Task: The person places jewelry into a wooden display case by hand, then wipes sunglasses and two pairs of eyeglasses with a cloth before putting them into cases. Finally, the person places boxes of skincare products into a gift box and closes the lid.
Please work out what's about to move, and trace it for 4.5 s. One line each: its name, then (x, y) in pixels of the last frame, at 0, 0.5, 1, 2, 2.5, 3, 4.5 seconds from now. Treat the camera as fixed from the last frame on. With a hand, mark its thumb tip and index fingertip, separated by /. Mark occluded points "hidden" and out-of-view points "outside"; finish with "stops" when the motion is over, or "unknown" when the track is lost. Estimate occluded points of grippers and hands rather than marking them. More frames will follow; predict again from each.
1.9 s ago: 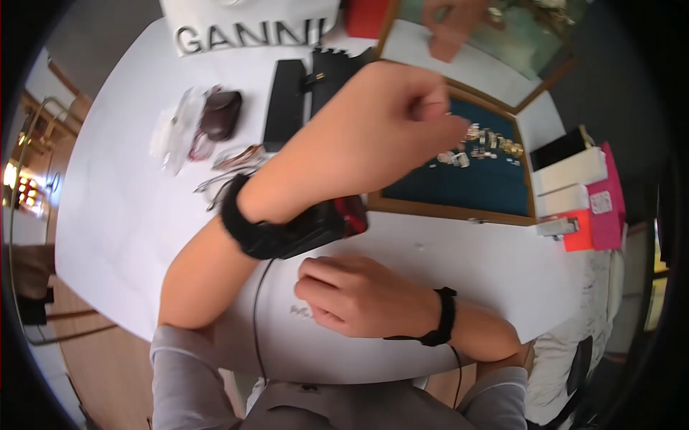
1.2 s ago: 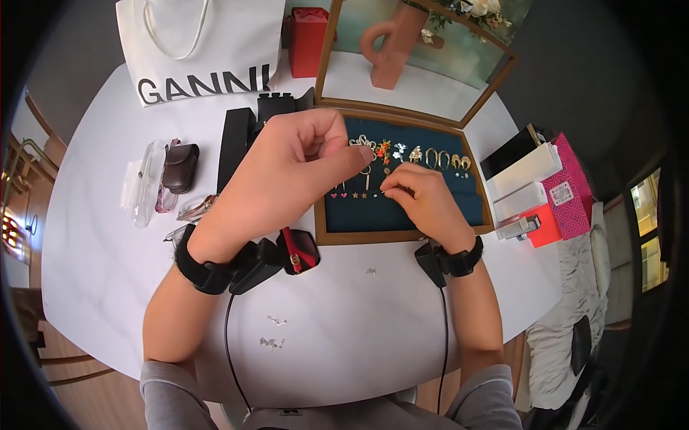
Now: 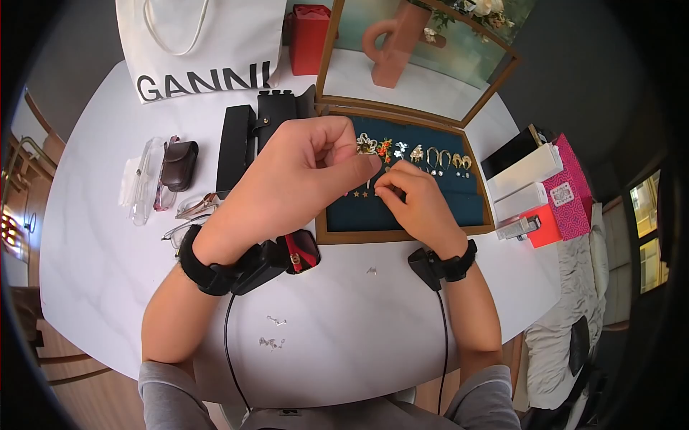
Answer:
small silver drop earring: (372, 270) (372, 270) (372, 270) (372, 274) (402, 185) (404, 166) (404, 183)
left hand: (368, 164)/(328, 169) (372, 168)/(329, 172) (371, 169)/(332, 175) (381, 214)/(345, 217) (404, 205)/(403, 188) (380, 173)/(377, 167) unknown
right hand: (384, 191)/(383, 190) (389, 186)/(390, 185) (389, 189)/(390, 188) (377, 279)/(378, 272) (410, 185)/(402, 188) (411, 173)/(402, 171) (409, 184)/(411, 186)

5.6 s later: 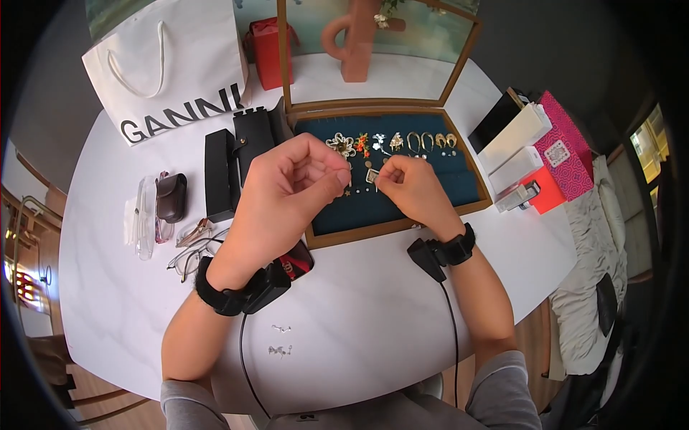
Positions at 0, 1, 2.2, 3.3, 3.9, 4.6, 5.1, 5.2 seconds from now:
tiny stud earring: (276, 327) (276, 327) (276, 327) (276, 327) (276, 327) (276, 327) (303, 274) (339, 212)
right hand: (378, 179)/(386, 183) (377, 183)/(384, 186) (386, 187)/(391, 186) (402, 172)/(407, 175) (392, 184)/(391, 180) (299, 333)/(290, 329) (309, 281)/(309, 277) (341, 222)/(341, 219)

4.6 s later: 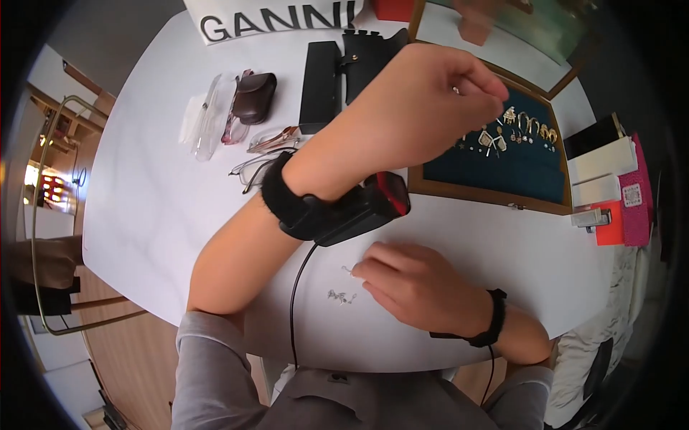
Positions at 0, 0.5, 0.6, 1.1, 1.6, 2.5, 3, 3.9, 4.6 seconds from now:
tiny stud earring: (347, 269) (414, 218) (484, 161) (506, 155) (482, 98) (513, 165) (503, 180) (529, 163) (532, 154)
tiny silver stud earring: (350, 272) (350, 272) (350, 272) (350, 272) (350, 272) (346, 260) (363, 248) (517, 166) (522, 157)
left hand: (495, 105)/(492, 103) (487, 140)/(479, 146) (480, 144)/(469, 155) (495, 156)/(482, 168) (480, 97)/(476, 107) (508, 165)/(510, 162) (502, 177)/(504, 175) (522, 163)/(526, 156) (522, 153)/(520, 149)
right hand: (376, 284)/(369, 277) (421, 227)/(424, 223) (484, 172)/(484, 168) (509, 155)/(511, 151) (443, 200)/(447, 191) (361, 271)/(366, 267) (397, 259)/(392, 257) (545, 179)/(559, 171) (540, 169)/(549, 164)

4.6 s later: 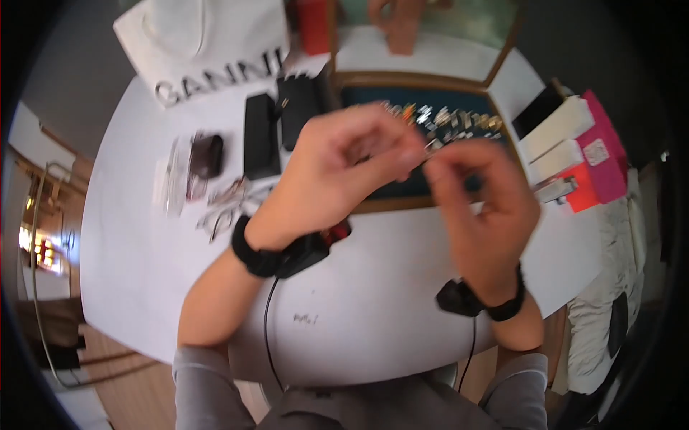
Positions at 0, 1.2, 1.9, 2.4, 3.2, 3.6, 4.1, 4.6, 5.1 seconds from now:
small silver earring: hidden (307, 318) (307, 318) (308, 319) (320, 311) (320, 311) (316, 314) (321, 297) (321, 291)
left hand: (413, 158)/(413, 155) (355, 101)/(357, 115) (363, 117)/(361, 132) (373, 123)/(371, 141) unknown
right hand: (437, 166)/(443, 159) (323, 308)/(317, 304) (315, 320)/(305, 319) (318, 317)/(309, 315) (341, 307)/(321, 306) (339, 294)/(329, 292) (334, 309)/(327, 311) (327, 291)/(326, 294) (332, 285)/(326, 288)

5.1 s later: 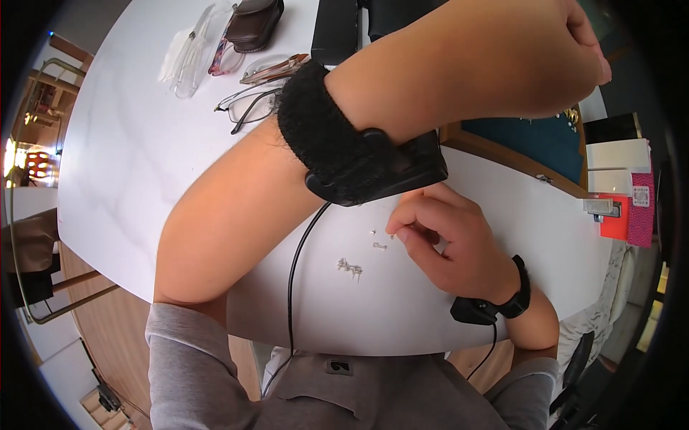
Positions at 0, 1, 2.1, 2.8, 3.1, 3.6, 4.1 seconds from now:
tiny stud earring: hidden hidden (592, 133) (603, 144) (601, 137) (594, 143) hidden
left hand: (623, 61)/(590, 77) (605, 68)/(573, 85) (594, 123)/(586, 126) (598, 130)/(589, 135) (590, 125)/(585, 135) (587, 132)/(585, 131) (586, 129)/(580, 127)
right hand: (410, 230)/(404, 233) (390, 238)/(389, 239) (607, 160)/(613, 144) (604, 163)/(623, 152) (606, 161)/(621, 158) (591, 161)/(612, 159) (594, 162)/(609, 163)

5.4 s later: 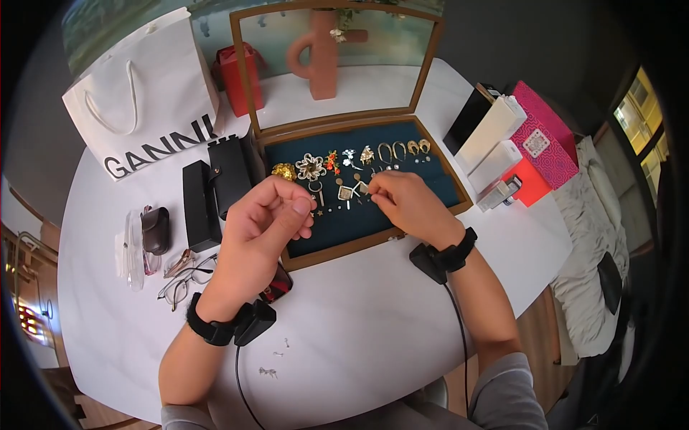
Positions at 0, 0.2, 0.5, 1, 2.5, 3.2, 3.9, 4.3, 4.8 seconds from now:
left hand: (305, 198)/(310, 205) (308, 201)/(312, 209) (314, 205)/(319, 211) (322, 215)/(325, 220) (313, 209)/(323, 201) (265, 368)/(268, 361) (292, 326)/(299, 317) (326, 172)/(325, 164) (279, 151)/(285, 139)
right hand: (379, 194)/(379, 194) (377, 192)/(375, 191) (371, 195)/(374, 196) (367, 189)/(364, 188) (379, 192)/(376, 188) (298, 344)/(297, 343) (404, 183)/(396, 184) (394, 186)/(395, 185) (391, 189)/(390, 189)

